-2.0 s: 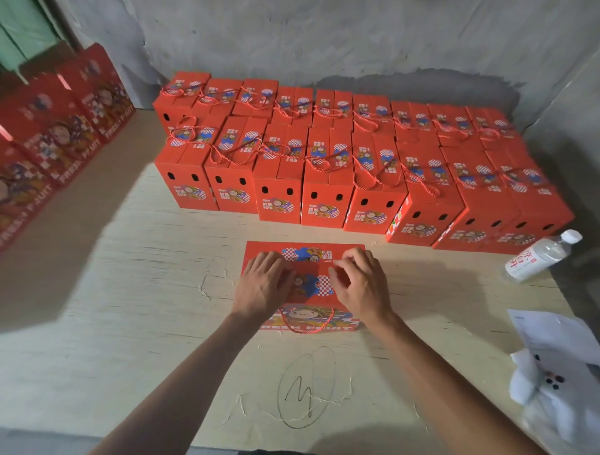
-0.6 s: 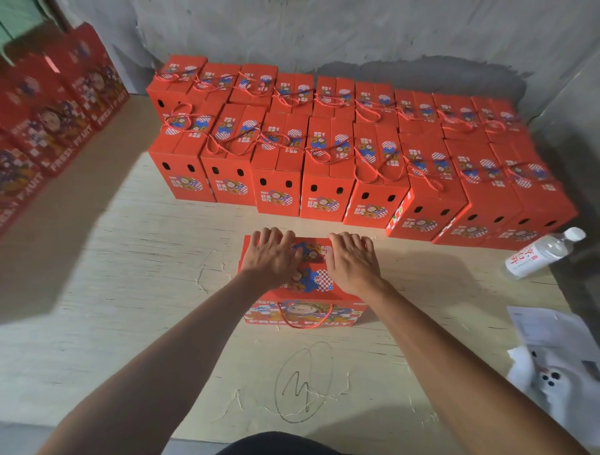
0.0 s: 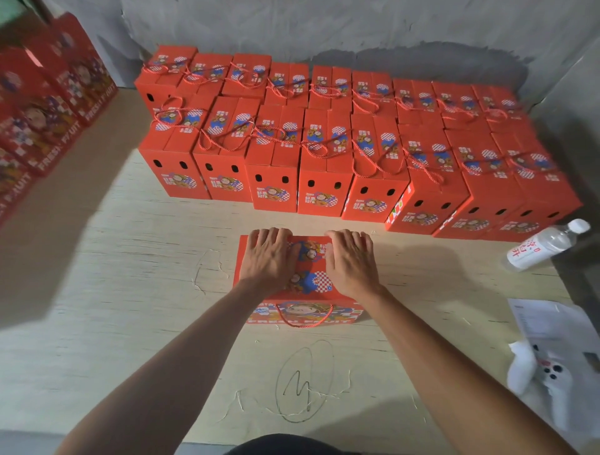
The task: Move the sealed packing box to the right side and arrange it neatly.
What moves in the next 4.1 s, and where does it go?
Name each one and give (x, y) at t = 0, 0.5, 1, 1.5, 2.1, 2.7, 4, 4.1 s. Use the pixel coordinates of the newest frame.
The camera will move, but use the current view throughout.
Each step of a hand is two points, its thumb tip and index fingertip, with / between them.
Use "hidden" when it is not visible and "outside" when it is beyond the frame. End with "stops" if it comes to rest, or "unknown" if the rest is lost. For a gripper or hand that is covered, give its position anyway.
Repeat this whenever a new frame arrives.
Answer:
red fruit gift box: (300, 280) (301, 282) (299, 282) (302, 278) (288, 269) (287, 270) (220, 271) (202, 271)
left hand: (296, 244)/(286, 239) (288, 224)/(282, 243) (287, 224)/(281, 235) (255, 248)/(246, 268) (250, 249)/(245, 249) (245, 254)/(243, 270) (151, 223)/(142, 209) (140, 221)/(123, 208)
right hand: (332, 247)/(331, 238) (332, 224)/(337, 243) (333, 222)/(336, 243) (328, 238)/(348, 251) (325, 243)/(351, 270) (290, 236)/(293, 236) (142, 172)/(145, 189) (106, 164)/(107, 178)

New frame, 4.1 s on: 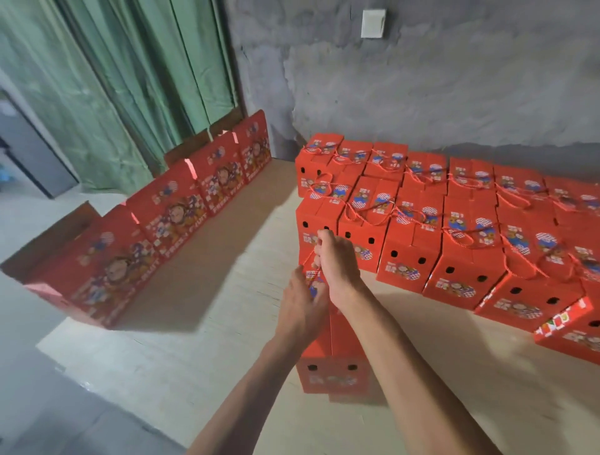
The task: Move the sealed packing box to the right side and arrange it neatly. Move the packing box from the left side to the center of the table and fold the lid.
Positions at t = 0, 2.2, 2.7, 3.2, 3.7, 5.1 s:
red fruit gift box: (333, 333) (292, 194) (289, 199) stops
red fruit gift box: (92, 270) (92, 270) (92, 270) (116, 286) (132, 284) (358, 348)
right hand: (319, 234)/(318, 245) (261, 156)/(271, 161) (178, 170)/(198, 175) (84, 213)/(106, 218) (84, 243)/(111, 230) (435, 373)/(434, 383)

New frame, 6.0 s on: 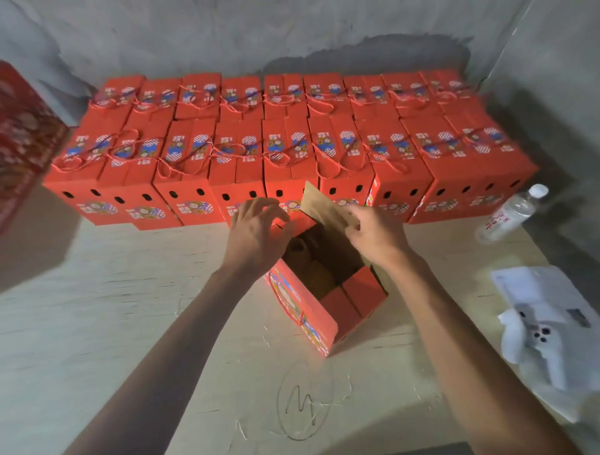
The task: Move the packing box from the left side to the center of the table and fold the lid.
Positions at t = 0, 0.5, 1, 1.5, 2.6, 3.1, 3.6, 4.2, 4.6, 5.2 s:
red fruit gift box: (321, 280) (305, 272) (307, 266) (306, 267) (302, 269) (302, 272) (302, 272) (307, 272) (304, 271) (297, 272)
left hand: (293, 223)/(286, 226) (285, 278)/(273, 280) (301, 277)/(281, 242) (274, 285)/(257, 266) (273, 251)/(229, 216) (271, 263)/(249, 247) (269, 257)/(250, 226) (269, 256)/(251, 228) (269, 259)/(252, 230) (259, 276)/(259, 286)
right hand: (350, 227)/(342, 208) (312, 215)/(296, 206) (317, 269)/(310, 244) (364, 248)/(373, 235) (340, 241)/(361, 217) (318, 262)/(332, 227) (318, 257)/(334, 225) (354, 220)/(352, 233) (334, 256)/(334, 230) (335, 255)/(333, 230)

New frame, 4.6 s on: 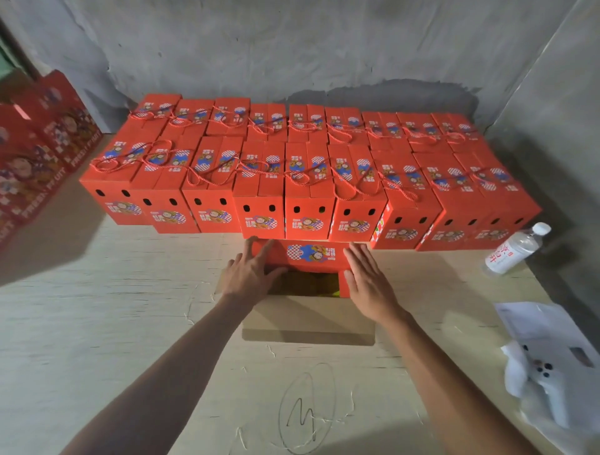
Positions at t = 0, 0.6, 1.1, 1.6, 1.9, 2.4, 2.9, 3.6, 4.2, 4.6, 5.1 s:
left hand: (285, 268)/(272, 239) (277, 282)/(275, 293) (284, 285)/(271, 261) (281, 279)/(266, 259) (246, 277)/(260, 274) (263, 306)/(259, 275) (270, 271)/(263, 257) (281, 270)/(279, 268) (293, 259)/(291, 257) (304, 260)/(293, 240) (304, 259)/(292, 236)
right hand: (347, 271)/(349, 247) (348, 270)/(348, 246) (347, 269)/(349, 247) (347, 269)/(348, 248) (360, 286)/(356, 276) (365, 318)/(363, 283) (338, 269)/(343, 254) (337, 270)/(341, 267) (330, 262)/(334, 255) (330, 261)/(331, 242) (329, 261)/(332, 240)

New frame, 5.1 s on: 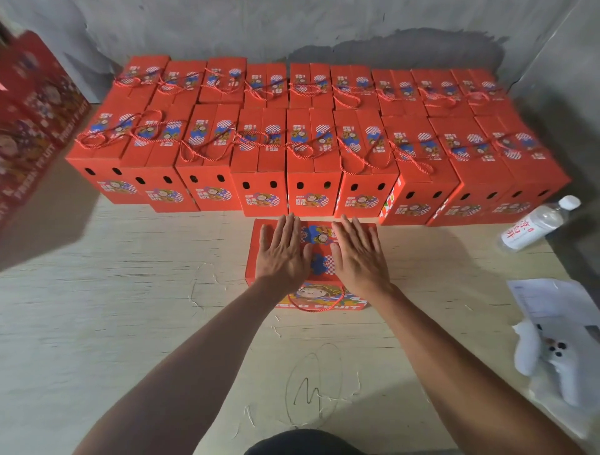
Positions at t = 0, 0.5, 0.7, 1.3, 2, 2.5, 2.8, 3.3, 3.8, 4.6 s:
red fruit gift box: (312, 265) (310, 265) (311, 265) (312, 268) (270, 298) (268, 302) (259, 312) (210, 343) (37, 351) outside
left hand: (308, 242)/(295, 217) (320, 241)/(298, 214) (315, 242)/(296, 212) (255, 253)/(247, 280) (254, 256)/(246, 292) (235, 267)/(225, 289) (219, 241)/(216, 267) (126, 281)/(147, 291) outside outside
right hand: (335, 243)/(338, 220) (331, 244)/(337, 220) (335, 244)/(342, 222) (348, 244)/(365, 231) (292, 289)/(306, 326) (282, 281)/(283, 290) (224, 269)/(208, 279) (143, 262)/(142, 286) outside outside

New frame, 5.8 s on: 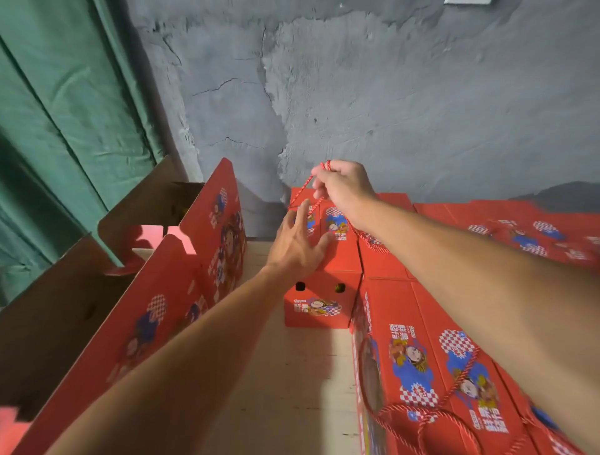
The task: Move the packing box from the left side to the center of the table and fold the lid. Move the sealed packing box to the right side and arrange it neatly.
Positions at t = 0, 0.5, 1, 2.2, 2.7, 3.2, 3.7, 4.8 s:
right hand: (322, 175)/(316, 181) (322, 218)/(325, 210) unknown

